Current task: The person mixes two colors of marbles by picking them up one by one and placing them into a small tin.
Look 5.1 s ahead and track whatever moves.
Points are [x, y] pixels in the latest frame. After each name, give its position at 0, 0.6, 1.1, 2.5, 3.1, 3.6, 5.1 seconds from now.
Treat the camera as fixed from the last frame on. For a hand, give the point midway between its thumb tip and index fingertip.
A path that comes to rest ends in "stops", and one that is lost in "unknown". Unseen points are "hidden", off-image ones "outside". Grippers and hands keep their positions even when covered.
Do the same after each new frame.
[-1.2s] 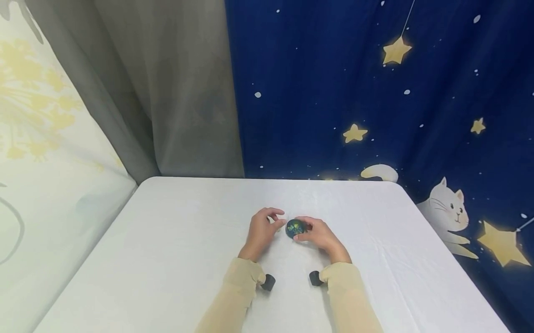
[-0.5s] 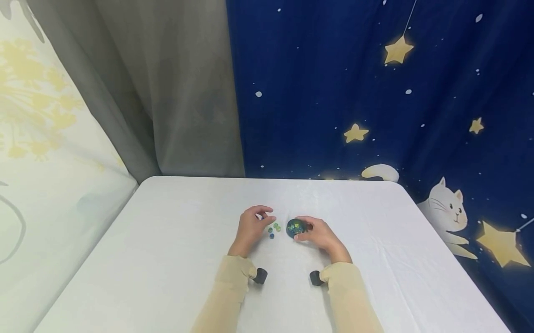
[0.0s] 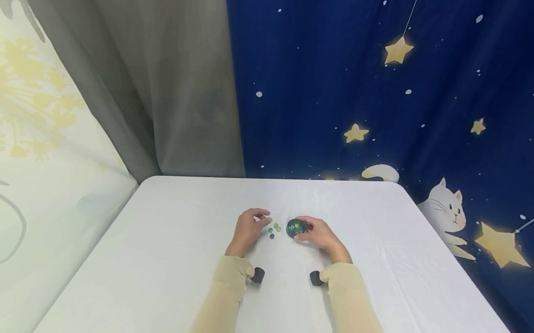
teal glass marble: [270, 230] [270, 230] [271, 230] [270, 229] [272, 221] [275, 217] hidden
left hand: [265, 218] [264, 226] [265, 230] [265, 230] [266, 222] [271, 217] [285, 218]

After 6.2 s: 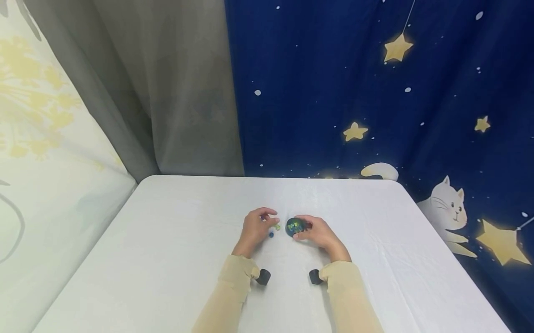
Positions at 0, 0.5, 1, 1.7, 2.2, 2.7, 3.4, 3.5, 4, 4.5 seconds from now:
blue glass marble: [271, 235] [271, 235] [271, 235] [271, 234] [271, 232] [271, 222] [275, 213] [276, 212] [281, 212] [284, 214]
left hand: [272, 218] [269, 226] [268, 234] [267, 235] [267, 234] [266, 224] [271, 214] [272, 213] [276, 213] [280, 215]

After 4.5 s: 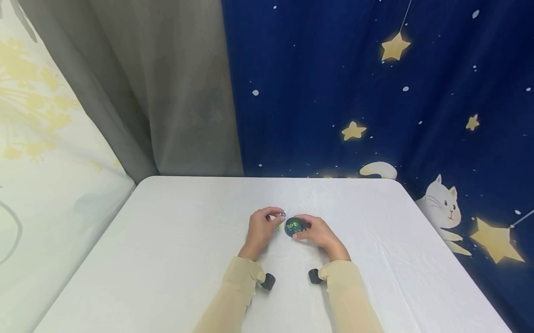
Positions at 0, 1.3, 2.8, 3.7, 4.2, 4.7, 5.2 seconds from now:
left hand: [279, 216] [268, 214] [264, 224] [263, 223] [260, 220] [260, 218] [259, 214]

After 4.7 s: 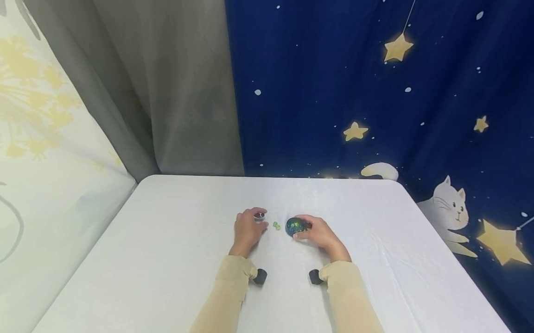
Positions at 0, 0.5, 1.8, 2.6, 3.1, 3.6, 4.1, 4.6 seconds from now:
dark navy glass marble: [262, 216] [263, 214] [276, 210] [286, 214] [288, 215] hidden hidden hidden
left hand: [262, 217] [260, 214] [271, 212] [282, 215] [283, 216] [283, 217] [276, 218] [272, 221]

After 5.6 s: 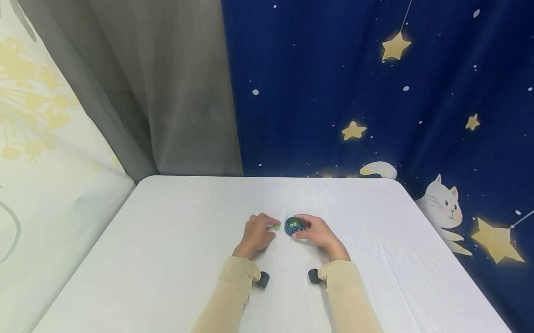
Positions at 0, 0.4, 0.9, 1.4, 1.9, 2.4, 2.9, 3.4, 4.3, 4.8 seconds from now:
green glass marble: [274, 226] [275, 225] [276, 221] [277, 217] [279, 214] [283, 214] [287, 214] [289, 215] hidden hidden
left hand: [272, 229] [272, 229] [270, 223] [271, 219] [275, 215] [278, 215] [282, 215] [284, 216] [279, 218] [277, 223]

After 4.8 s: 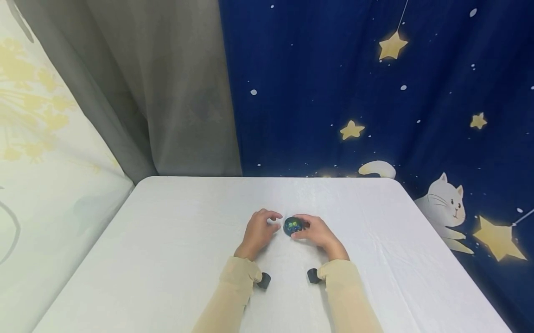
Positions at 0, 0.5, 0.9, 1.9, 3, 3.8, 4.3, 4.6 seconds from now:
yellow-green glass marble: [276, 227] [276, 227] [276, 227] [275, 226] [276, 224] [277, 218] [280, 212] [282, 211]
left hand: [275, 222] [275, 226] [275, 228] [271, 228] [271, 226] [274, 219] [276, 212] [277, 211]

